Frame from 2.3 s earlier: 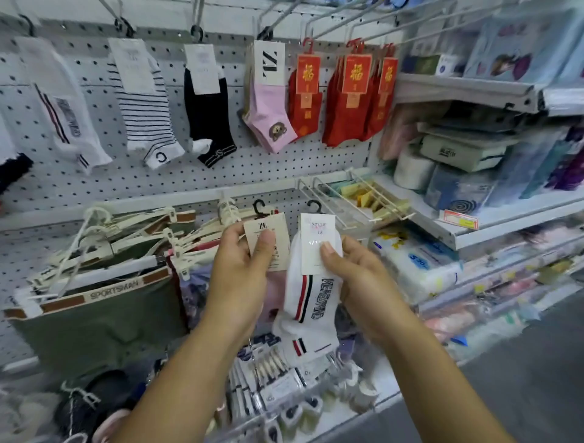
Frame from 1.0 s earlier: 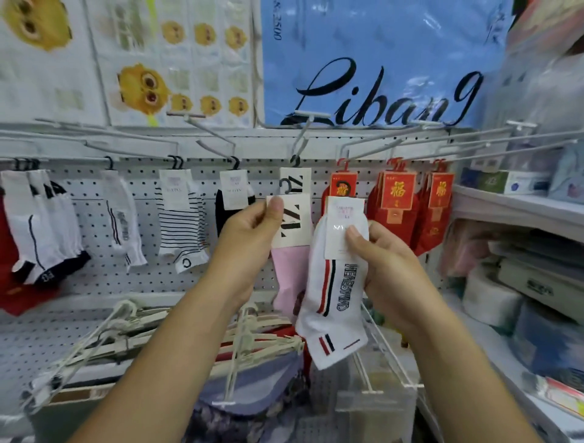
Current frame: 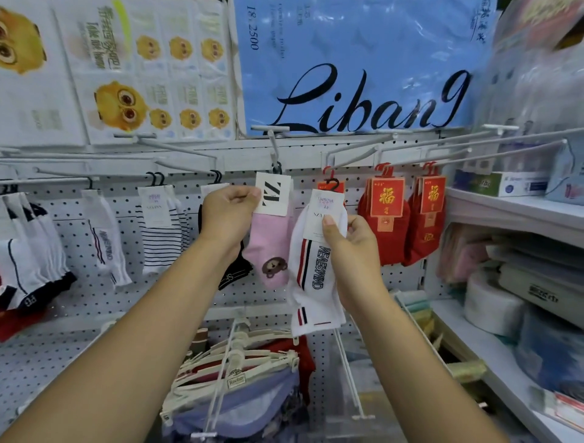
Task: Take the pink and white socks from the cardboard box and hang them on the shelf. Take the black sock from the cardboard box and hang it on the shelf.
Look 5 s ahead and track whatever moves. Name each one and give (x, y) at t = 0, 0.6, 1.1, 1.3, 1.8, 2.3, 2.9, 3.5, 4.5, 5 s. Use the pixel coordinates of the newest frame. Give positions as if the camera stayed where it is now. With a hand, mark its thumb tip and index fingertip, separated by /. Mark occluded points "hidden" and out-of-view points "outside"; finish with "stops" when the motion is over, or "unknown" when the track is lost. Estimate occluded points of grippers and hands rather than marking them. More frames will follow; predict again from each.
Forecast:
white socks with red and black stripes: (317, 263) (315, 280) (166, 340) (83, 365) (42, 317) (58, 259) (40, 250) (2, 260) hidden hidden
left hand: (258, 192)/(260, 191) (275, 227)/(276, 236) (138, 382)/(136, 373) (35, 417)/(44, 397) outside outside outside outside unknown
right hand: (326, 217)/(326, 221) (330, 236)/(323, 241) (192, 279)/(190, 284) (130, 296)/(128, 297) (64, 276)/(79, 278) (59, 218)/(67, 202) (83, 207)/(92, 185) outside outside outside

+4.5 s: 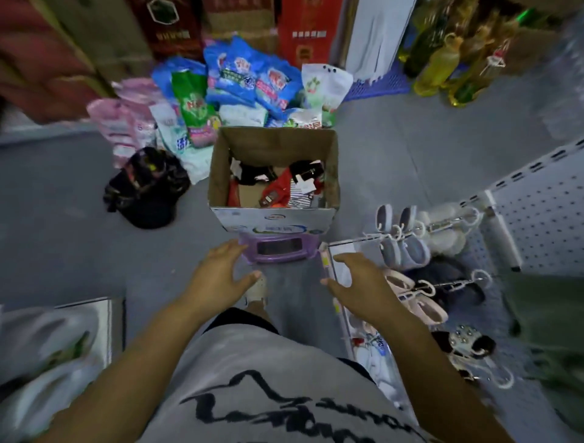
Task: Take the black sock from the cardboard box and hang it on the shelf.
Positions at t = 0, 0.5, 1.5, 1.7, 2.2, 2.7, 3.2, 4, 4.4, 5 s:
black socks with white heel: (255, 174) (255, 174) (255, 172) (261, 169) (254, 178) (251, 179) (254, 179) (243, 155) (288, 154) (444, 308)
black socks with white label: (308, 170) (308, 170) (308, 170) (308, 170) (308, 170) (301, 175) (298, 174) (280, 158) (303, 186) (483, 396)
left hand: (258, 276)/(247, 246) (215, 188)/(202, 181) (230, 175)/(241, 186) (245, 174)/(260, 188) (255, 176)/(251, 178) (249, 174)/(250, 176) (253, 176)/(253, 178) (239, 148)/(242, 150) (288, 140)/(295, 145) (451, 295)/(455, 300)
right hand: (323, 281)/(333, 259) (294, 182)/(299, 184) (265, 170)/(262, 177) (275, 168)/(269, 168) (296, 175)/(301, 185) (299, 187)/(303, 192) (294, 186)/(301, 185) (280, 157)/(283, 164) (307, 204)/(313, 213) (501, 419)/(511, 440)

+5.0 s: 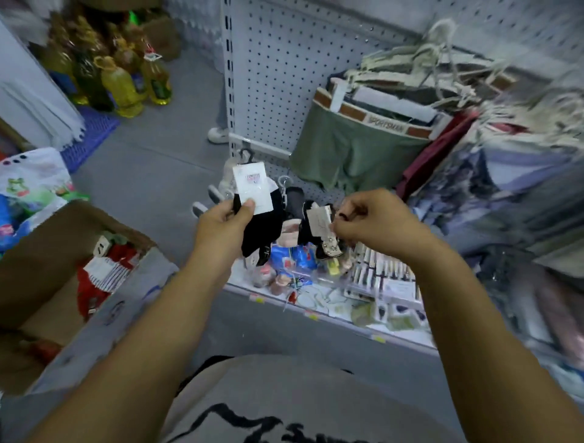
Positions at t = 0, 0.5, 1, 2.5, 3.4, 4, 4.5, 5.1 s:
black socks with white heel: (259, 215) (374, 142) outside outside outside outside outside outside
black socks with white label: (318, 228) (424, 183) (544, 42) outside hidden hidden hidden hidden
left hand: (253, 204)/(258, 204) (359, 113)/(366, 106) outside outside outside outside outside outside
right hand: (332, 228)/(342, 230) (478, 106)/(482, 120) outside outside outside outside outside outside

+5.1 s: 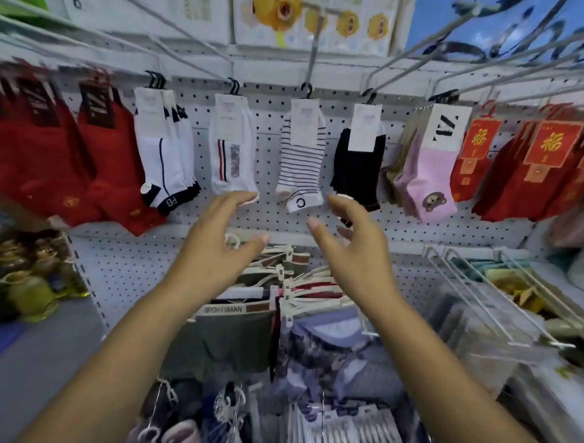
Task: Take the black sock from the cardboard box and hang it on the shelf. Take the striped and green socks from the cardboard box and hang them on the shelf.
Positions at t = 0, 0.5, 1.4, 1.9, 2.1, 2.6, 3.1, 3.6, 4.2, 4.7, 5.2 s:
left hand: (270, 234)/(261, 193) outside outside outside outside outside outside outside outside outside outside
right hand: (311, 219)/(324, 194) outside outside outside outside outside outside outside outside outside outside

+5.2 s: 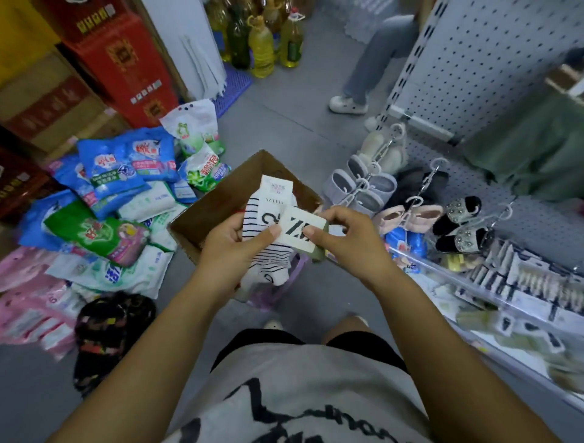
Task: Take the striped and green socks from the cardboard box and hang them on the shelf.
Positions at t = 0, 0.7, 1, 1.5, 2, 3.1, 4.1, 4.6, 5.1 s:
white socks with thin black stripes: (267, 233) outside outside outside outside outside stops
green bear socks: (306, 233) outside outside outside outside outside outside outside outside
left hand: (275, 228)/(273, 217) outside outside outside unknown
right hand: (306, 228)/(314, 228) outside outside unknown

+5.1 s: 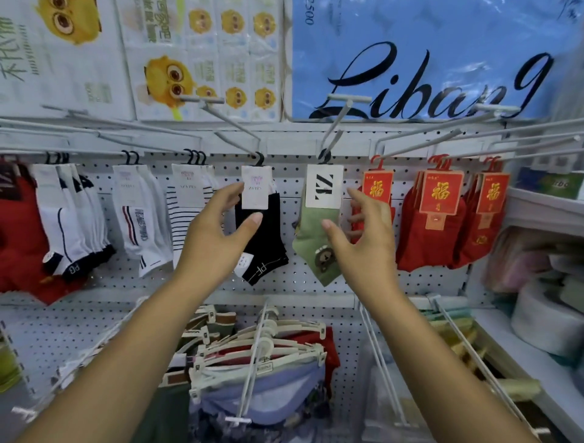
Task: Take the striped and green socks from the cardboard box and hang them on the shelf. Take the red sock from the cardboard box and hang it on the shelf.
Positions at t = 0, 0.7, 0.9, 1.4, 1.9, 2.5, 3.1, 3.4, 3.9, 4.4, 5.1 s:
left hand: (258, 214)/(245, 183) outside outside unknown
right hand: (327, 220)/(347, 188) outside outside unknown

